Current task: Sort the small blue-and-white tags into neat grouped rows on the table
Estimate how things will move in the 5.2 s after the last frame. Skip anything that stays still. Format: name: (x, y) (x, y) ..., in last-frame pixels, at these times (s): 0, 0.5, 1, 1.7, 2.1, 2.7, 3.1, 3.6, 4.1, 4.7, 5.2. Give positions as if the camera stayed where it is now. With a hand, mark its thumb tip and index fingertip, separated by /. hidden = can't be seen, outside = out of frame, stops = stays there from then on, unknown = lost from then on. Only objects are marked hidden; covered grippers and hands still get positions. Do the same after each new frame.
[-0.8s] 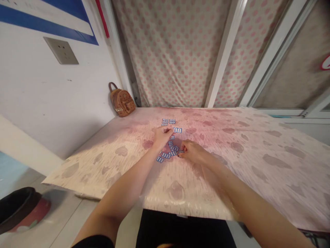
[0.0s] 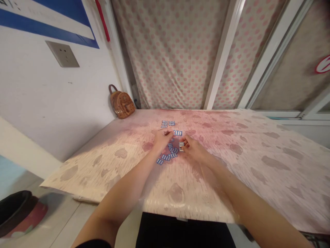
stack of blue-and-white tags: (178, 133) (180, 135) (181, 135) (184, 138) (184, 138) (185, 137) (185, 137) (186, 136) (186, 136) (185, 137) (174, 128)
small blue-and-white tag: (181, 146) (184, 138) (185, 136) hidden hidden hidden hidden hidden hidden hidden hidden
left hand: (174, 132)/(175, 134) (177, 133)/(178, 135) (178, 134)/(179, 135) (181, 137)/(183, 138) (182, 138)/(183, 139) (182, 135)/(182, 136) (182, 135)/(182, 137) (182, 135)/(183, 136) (183, 135)/(183, 137) (183, 136)/(183, 138) (170, 127)/(171, 129)
right hand: (183, 148)/(180, 143) (186, 139)/(186, 139) (188, 138)/(186, 139) (188, 139)/(190, 142) (188, 139)/(189, 142) (186, 140)/(183, 134) (186, 140)/(183, 134) (189, 130)/(187, 137) (188, 132)/(187, 137) (187, 134)/(185, 139) (176, 152)/(173, 147)

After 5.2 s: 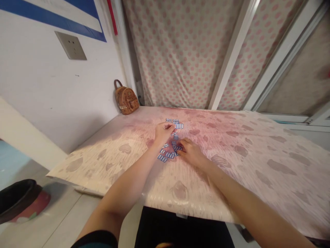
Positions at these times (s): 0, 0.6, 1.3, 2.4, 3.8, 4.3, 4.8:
stack of blue-and-white tags: (179, 126) (181, 129) (182, 130) (187, 135) (190, 134) (192, 132) (194, 133)
small blue-and-white tag: (175, 153) (175, 153) (180, 154) (191, 136) hidden hidden hidden
left hand: (175, 125)/(176, 127) (177, 128)/(179, 129) (178, 129)/(179, 131) (185, 134)/(185, 136) (188, 133)/(186, 135) (190, 133)/(191, 131) (194, 135)/(195, 129)
right hand: (179, 150)/(177, 146) (182, 152)/(180, 152) (184, 155)/(183, 153) (194, 136)/(196, 140) (191, 138)/(189, 133) (194, 133)/(194, 136) (193, 135)/(193, 136)

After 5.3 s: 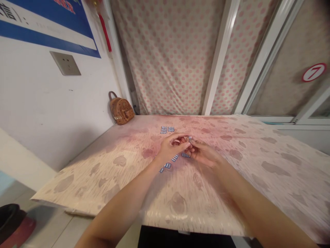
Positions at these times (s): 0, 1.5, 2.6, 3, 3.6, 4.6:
left hand: (190, 144)/(190, 137) (186, 140)/(183, 135) (186, 140)/(184, 140) stops

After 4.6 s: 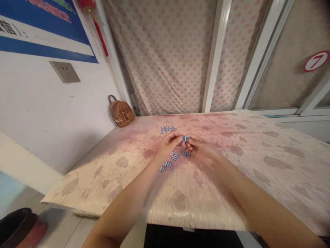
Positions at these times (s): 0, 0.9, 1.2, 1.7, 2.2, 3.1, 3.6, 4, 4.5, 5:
stack of blue-and-white tags: (186, 138) (181, 137) (177, 136) (179, 139) (183, 142) (184, 141) (184, 140) (183, 142) (171, 135) (171, 131)
small blue-and-white tag: (186, 154) (186, 154) (185, 153) (184, 141) hidden hidden hidden hidden hidden hidden
left hand: (184, 138)/(182, 138) (178, 137)/(177, 139) (174, 136)/(173, 138) (175, 139)/(176, 141) (181, 142)/(181, 144) (182, 141)/(181, 142) (182, 141)/(180, 142) (182, 141)/(180, 142) (168, 134)/(168, 135) (169, 132)/(166, 131)
right hand: (188, 140)/(187, 142) (184, 143)/(186, 145) (188, 154)/(187, 152) (189, 142)/(185, 145) (188, 142)/(188, 146) (185, 146)/(181, 137) (184, 143)/(183, 138) (186, 142)/(186, 145) (188, 138)/(188, 140) (188, 139)/(188, 142)

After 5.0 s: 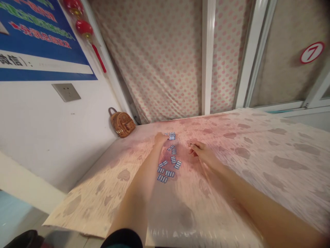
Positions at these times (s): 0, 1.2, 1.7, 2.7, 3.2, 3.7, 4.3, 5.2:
small blue-and-white tag: (177, 165) (177, 165) (177, 165) (186, 148) (187, 147) (187, 147) (184, 148) (182, 150)
small blue-and-white tag: hidden hidden hidden (177, 167) (178, 166) (177, 169) (180, 149) hidden
left hand: (170, 138)/(167, 138) (171, 149)/(169, 150) (171, 155)/(169, 154) (181, 164)/(177, 159) (181, 165)/(179, 160) (181, 166)/(179, 163) (179, 148)/(179, 149) (182, 149)/(183, 150)
right hand: (190, 145)/(189, 148) (192, 142)/(191, 145) (191, 144)/(189, 146) (186, 150)/(190, 150) (190, 145)/(190, 147) (189, 146)/(190, 148) (187, 148)/(191, 151) (185, 150)/(189, 152)

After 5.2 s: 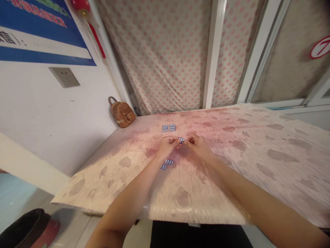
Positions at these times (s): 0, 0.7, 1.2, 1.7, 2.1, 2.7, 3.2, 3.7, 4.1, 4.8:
small blue-and-white tag: (169, 162) (169, 162) (169, 162) (169, 162) (169, 162) (171, 157) (177, 147) hidden hidden hidden
left hand: (182, 140)/(182, 141) (184, 141)/(181, 142) (185, 142)/(181, 141) (183, 139)/(180, 142) (162, 153)/(159, 151) (175, 159)/(171, 156) (180, 148)/(177, 148) (182, 142)/(180, 144) (184, 141)/(182, 143) (180, 138)/(179, 140)
right hand: (185, 141)/(188, 143) (184, 142)/(187, 142) (187, 139)/(187, 140) (185, 141)/(186, 142) (186, 140)/(188, 141) (186, 140)/(188, 141) (181, 145)/(182, 147) (186, 142)/(186, 144) (185, 141)/(186, 144) (185, 143)/(181, 139)

